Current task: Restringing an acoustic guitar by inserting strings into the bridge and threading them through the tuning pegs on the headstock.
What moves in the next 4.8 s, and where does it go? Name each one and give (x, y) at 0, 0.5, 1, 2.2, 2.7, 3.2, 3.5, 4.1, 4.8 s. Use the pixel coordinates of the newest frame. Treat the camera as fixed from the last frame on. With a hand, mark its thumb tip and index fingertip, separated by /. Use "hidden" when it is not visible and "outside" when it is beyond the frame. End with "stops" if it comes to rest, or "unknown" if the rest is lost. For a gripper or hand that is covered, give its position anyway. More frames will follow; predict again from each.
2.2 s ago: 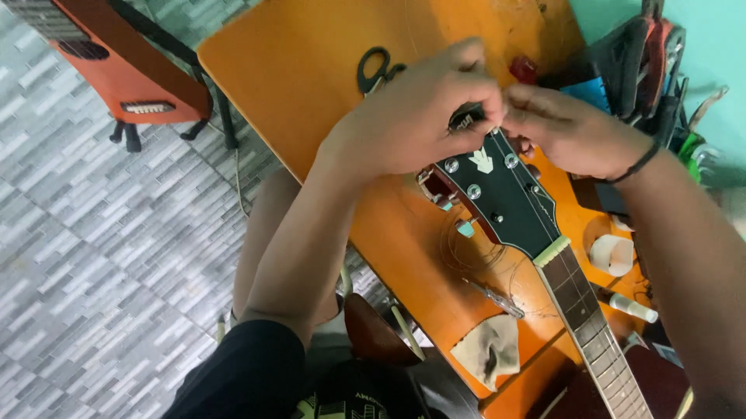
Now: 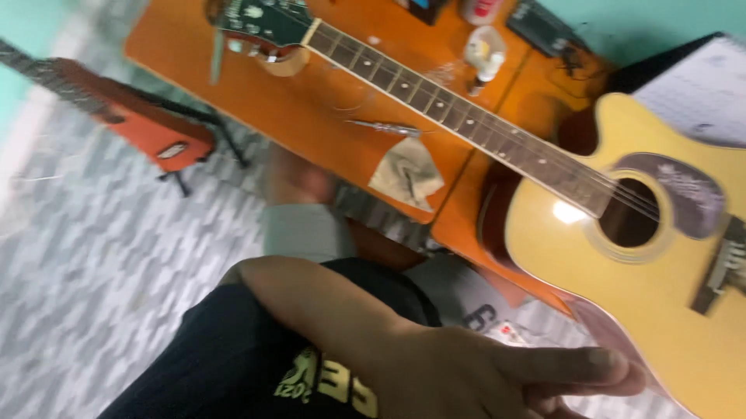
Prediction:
left hand: outside/(600, 403) (468, 309)/(486, 268) (356, 201)/(348, 217) (245, 325)/(246, 324) (328, 254)/(328, 254) (335, 250)/(340, 251) (377, 200)/(375, 195) (389, 149)/(392, 136) (340, 115)/(340, 121)

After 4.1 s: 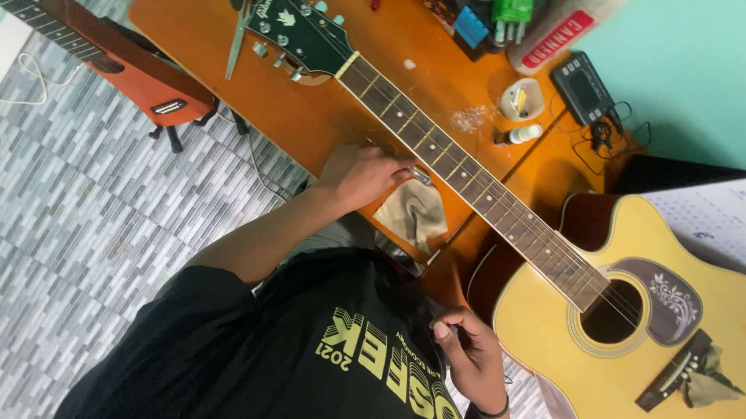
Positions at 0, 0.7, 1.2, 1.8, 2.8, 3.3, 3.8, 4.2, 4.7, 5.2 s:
thin coiled guitar string: (457, 142) (457, 142) (447, 145) (457, 150) (463, 247) (488, 272) (476, 270) (474, 268) (473, 263) (480, 274)
left hand: (408, 175)/(414, 161) (367, 131)/(365, 136) (429, 177)/(431, 168) (436, 171)/(438, 157) (434, 265)/(432, 254) (462, 306)/(462, 309) (477, 273)/(469, 284) (464, 275)/(456, 281) (464, 256)/(466, 277) (453, 288)/(471, 267)
right hand: (436, 325)/(434, 335) (408, 333)/(411, 344) (381, 365)/(384, 374) (371, 382)/(374, 389) (441, 257)/(445, 242) (473, 281)/(468, 277) (494, 275)/(488, 283) (482, 278)/(480, 286) (482, 266)/(476, 273) (493, 267)/(494, 275)

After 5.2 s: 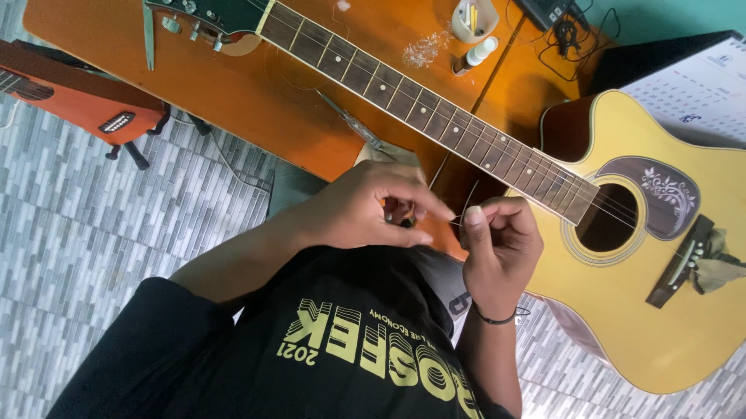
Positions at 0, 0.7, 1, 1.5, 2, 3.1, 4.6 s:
thin coiled guitar string: (459, 218) (465, 234) (467, 232) (460, 214) (441, 220) (450, 178) (448, 196)
left hand: (432, 237)/(445, 212) (441, 233)/(441, 210) (449, 250)/(456, 236) (440, 231)/(448, 235) (437, 230)/(455, 214) (425, 149)/(429, 174) (414, 223)/(381, 216)
right hand: (472, 206)/(475, 215) (485, 232)/(483, 250) (483, 228)/(480, 244) (490, 213)/(480, 232) (452, 215)/(447, 225) (442, 216)/(459, 219) (485, 204)/(491, 200)

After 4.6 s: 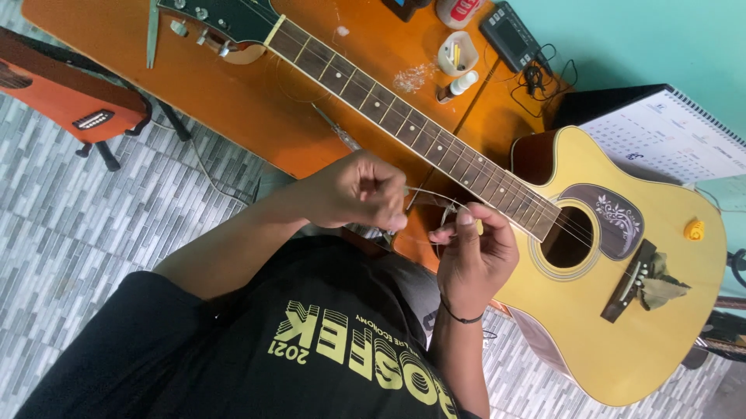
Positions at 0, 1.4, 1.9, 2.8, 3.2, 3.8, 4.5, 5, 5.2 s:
thin coiled guitar string: (434, 204) (442, 233) (445, 217) (451, 219) (449, 223) (453, 220) (444, 226) (447, 208) (449, 207)
left hand: (404, 224)/(373, 217) (432, 266)/(421, 284) (428, 236)/(449, 245) (422, 200)/(433, 189) (429, 213)/(420, 197) (439, 227)/(427, 209) (423, 234)/(437, 209) (435, 241)/(440, 171) (429, 210)/(439, 206)
right hand: (465, 214)/(471, 211) (463, 222)/(454, 226) (477, 218)/(468, 221) (527, 228)/(511, 222) (529, 234)/(514, 228) (524, 250)/(509, 244) (497, 227)/(481, 221) (495, 216)/(481, 215) (486, 215)/(469, 214)

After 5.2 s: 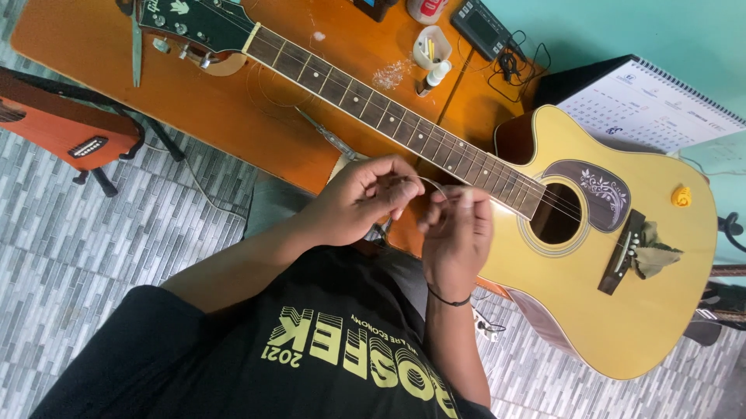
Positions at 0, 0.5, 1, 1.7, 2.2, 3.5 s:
thin coiled guitar string: (434, 190) (414, 150) (428, 198) (431, 197) (437, 200) (437, 206)
left hand: (413, 192)/(424, 188) (370, 115)/(381, 130) (355, 103)/(370, 126) (402, 163)/(403, 188) (387, 112)/(397, 146) (402, 131)/(403, 147)
right hand: (471, 195)/(455, 196) (405, 234)/(387, 215) (455, 219)/(445, 217) (457, 190)/(453, 194) (467, 188)/(480, 183) (463, 214)/(468, 217)

